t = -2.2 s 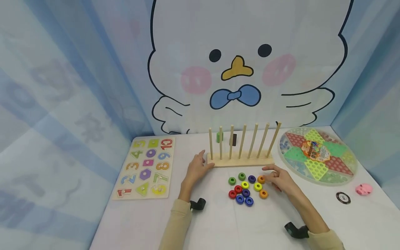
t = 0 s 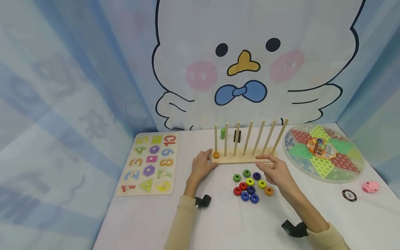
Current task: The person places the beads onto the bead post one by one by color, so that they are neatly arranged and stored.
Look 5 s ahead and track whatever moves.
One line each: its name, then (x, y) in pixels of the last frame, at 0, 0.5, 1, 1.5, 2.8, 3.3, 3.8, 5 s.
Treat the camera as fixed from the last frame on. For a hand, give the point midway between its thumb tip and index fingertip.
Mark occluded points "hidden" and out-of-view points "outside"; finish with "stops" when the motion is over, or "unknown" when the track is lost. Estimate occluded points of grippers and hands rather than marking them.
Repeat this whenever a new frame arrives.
orange bead: (269, 191) (270, 192) (269, 188) (235, 135) (216, 151) stops
yellow bead: (262, 183) (262, 183) (262, 183) (262, 183) (262, 183) (262, 183) (251, 149) (225, 154)
right hand: (255, 158) (267, 187) (265, 184) (233, 136) (252, 166) (261, 181) (251, 150) (238, 151)

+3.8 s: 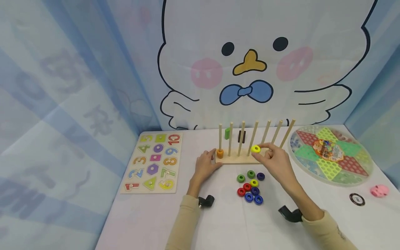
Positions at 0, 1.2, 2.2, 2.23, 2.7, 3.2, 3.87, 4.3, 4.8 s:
yellow bead: (256, 149) (229, 155) stops
yellow bead: (254, 183) (254, 183) (255, 183) (255, 182) (250, 159) (237, 117) (230, 151) stops
right hand: (256, 150) (242, 152) (254, 182) (254, 182) (251, 159) (239, 119) (242, 130) (257, 166) (262, 175)

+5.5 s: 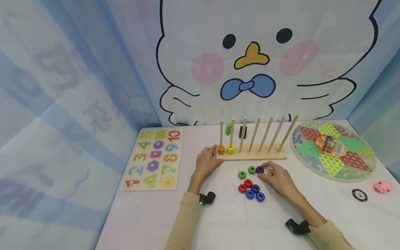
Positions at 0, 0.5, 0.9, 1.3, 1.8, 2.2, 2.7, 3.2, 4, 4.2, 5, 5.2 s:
dark purple bead: (260, 169) (256, 133) (247, 114) (243, 137) (240, 151) stops
dark purple bead: (255, 188) (255, 188) (255, 188) (255, 188) (255, 188) (255, 189) (253, 170) (248, 118) (240, 147) stops
green bead: (252, 169) (252, 169) (252, 169) (252, 169) (252, 169) (252, 169) (252, 169) (252, 169) (252, 169) (252, 169) (255, 148) (258, 131)
right hand: (260, 170) (257, 136) (248, 116) (247, 124) (253, 168) (254, 187) (253, 169) (249, 121) (252, 149) (252, 161) (255, 149) (259, 133)

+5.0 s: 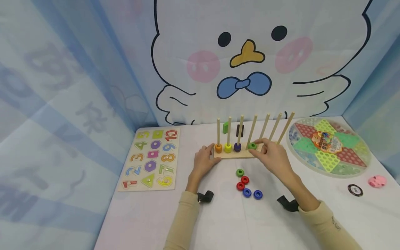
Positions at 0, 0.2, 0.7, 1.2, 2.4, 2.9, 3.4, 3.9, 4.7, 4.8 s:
green bead: (252, 146) (255, 129) (256, 115) (247, 148) stops
green bead: (240, 172) (240, 172) (240, 172) (240, 172) (245, 147) (258, 110) (248, 145) stops
red bead: (245, 180) (245, 180) (245, 180) (245, 180) (245, 180) (245, 180) (245, 180) (245, 180) (251, 161) (257, 147)
right hand: (252, 147) (256, 130) (256, 115) (246, 150) (246, 148) (259, 110) (257, 121) (244, 173) (250, 161) (255, 149)

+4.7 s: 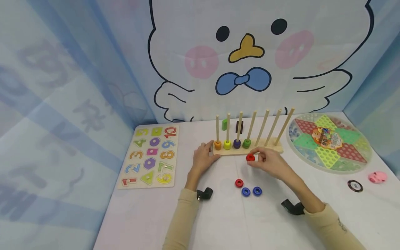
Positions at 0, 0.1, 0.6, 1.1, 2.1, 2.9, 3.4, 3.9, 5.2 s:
red bead: (251, 158) (256, 144) (269, 105) (256, 144) stops
red bead: (239, 183) (239, 183) (239, 183) (239, 183) (239, 183) (269, 106) (268, 110) (257, 141) (257, 141)
blue bead: (258, 191) (258, 191) (258, 191) (258, 191) (258, 191) (258, 191) (258, 191) (258, 191) (282, 124)
right hand: (250, 158) (254, 146) (268, 107) (266, 115) (238, 182) (268, 108) (268, 110) (268, 138) (278, 126)

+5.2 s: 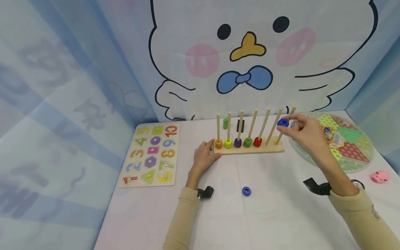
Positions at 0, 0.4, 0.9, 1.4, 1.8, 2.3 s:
blue bead: (283, 123) (284, 106) (267, 142) (267, 142) (267, 142) hidden
blue bead: (246, 191) (246, 191) (246, 191) (246, 191) (246, 189) (259, 149)
right hand: (280, 125) (282, 107) (278, 110) (251, 166) (244, 190) (255, 156)

